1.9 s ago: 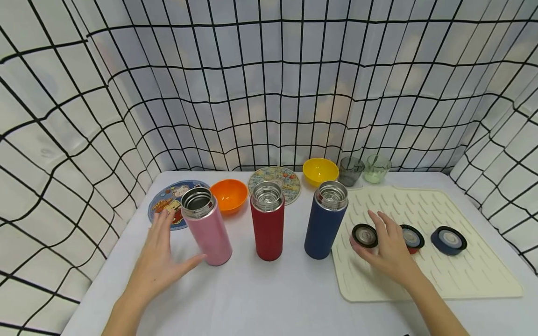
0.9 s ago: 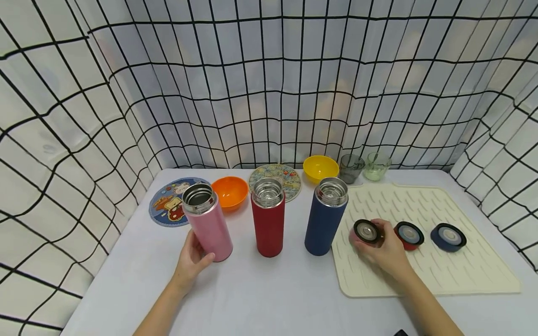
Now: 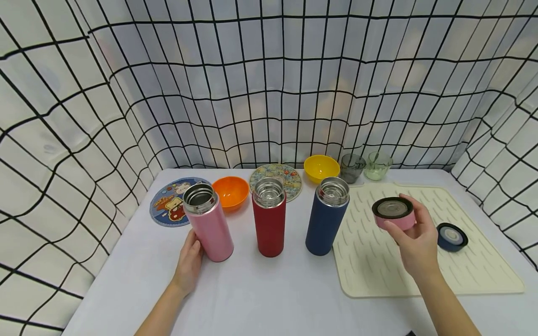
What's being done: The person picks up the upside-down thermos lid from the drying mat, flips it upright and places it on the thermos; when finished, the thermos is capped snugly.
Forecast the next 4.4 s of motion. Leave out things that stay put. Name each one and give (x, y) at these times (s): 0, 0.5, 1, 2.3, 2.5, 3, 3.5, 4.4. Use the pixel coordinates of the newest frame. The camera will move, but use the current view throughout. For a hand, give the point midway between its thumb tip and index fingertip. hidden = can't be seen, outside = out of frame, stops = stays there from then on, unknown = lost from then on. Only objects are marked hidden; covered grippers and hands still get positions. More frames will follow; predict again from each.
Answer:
pink thermos lid: (393, 213) (350, 217) (256, 214) (195, 193) stops
left hand: (193, 228) (203, 231) stops
right hand: (380, 209) (338, 212) (245, 211) (178, 192) (182, 191) (184, 188) (182, 188) (186, 183)

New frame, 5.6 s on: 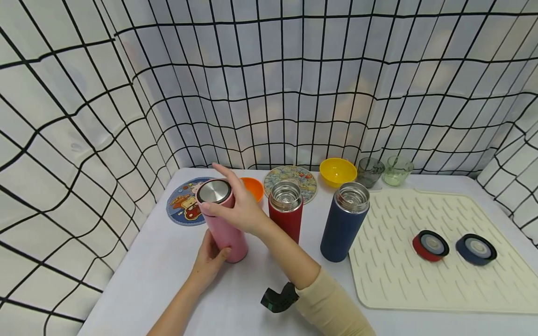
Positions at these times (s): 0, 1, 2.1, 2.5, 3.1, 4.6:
right hand: (202, 183) (200, 188) (203, 189) (203, 187) (207, 187) (204, 194)

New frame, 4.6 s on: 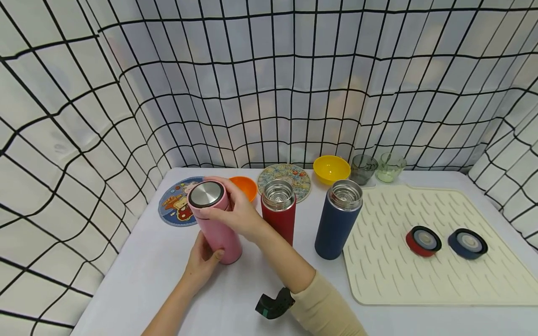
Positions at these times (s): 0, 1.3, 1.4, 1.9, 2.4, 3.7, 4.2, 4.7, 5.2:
red thermos lid: (423, 241) (423, 241) (423, 241) (423, 241) (423, 241) (424, 240) (427, 239) (423, 225) (402, 213)
left hand: (212, 234) (212, 233) (213, 234) (213, 234) (191, 227) (264, 215) (273, 227) (259, 218) (259, 219)
right hand: (195, 194) (194, 193) (195, 192) (195, 193) (220, 221) (412, 230) (414, 230) (411, 222) (396, 205)

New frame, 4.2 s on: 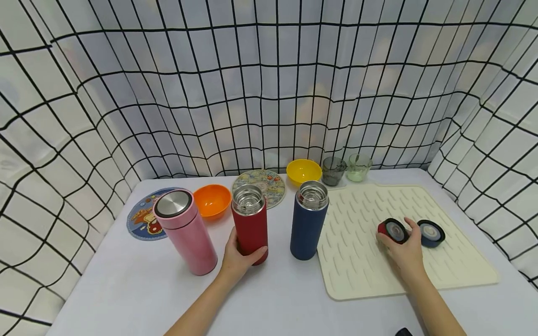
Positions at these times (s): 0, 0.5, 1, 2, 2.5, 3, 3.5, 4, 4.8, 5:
red thermos lid: (393, 232) (387, 219) (362, 208) (247, 185) (241, 188) (247, 190) stops
left hand: (248, 232) (233, 224) (233, 225) (240, 233) stops
right hand: (381, 225) (377, 218) (357, 201) (237, 181) (223, 186) (233, 189) (232, 192) (235, 187) stops

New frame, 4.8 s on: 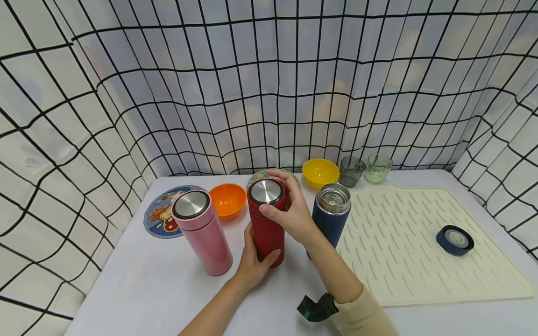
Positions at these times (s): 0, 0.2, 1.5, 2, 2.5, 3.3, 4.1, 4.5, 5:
right hand: (255, 186) (251, 189) (256, 185) (257, 185) (257, 186) (253, 189) (252, 196) stops

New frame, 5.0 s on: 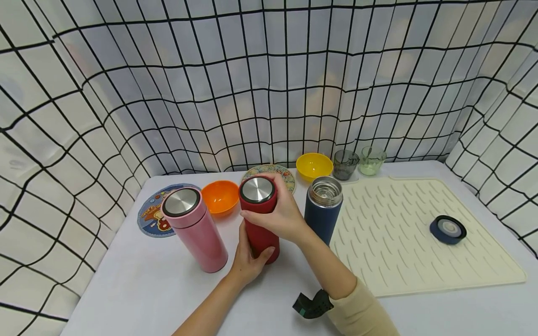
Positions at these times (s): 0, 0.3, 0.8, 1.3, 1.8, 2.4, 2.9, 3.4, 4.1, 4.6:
navy blue thermos lid: (448, 230) (448, 230) (448, 230) (448, 230) (448, 230) (448, 230) (442, 229) (432, 220) (366, 179) (330, 183)
left hand: (254, 230) (253, 229) (243, 226) (281, 252) (309, 232) (300, 216) (300, 216) (294, 216) stops
right hand: (242, 194) (241, 192) (260, 193) (358, 197) (430, 208) (437, 226) (434, 225) (424, 213) (355, 172) (320, 177)

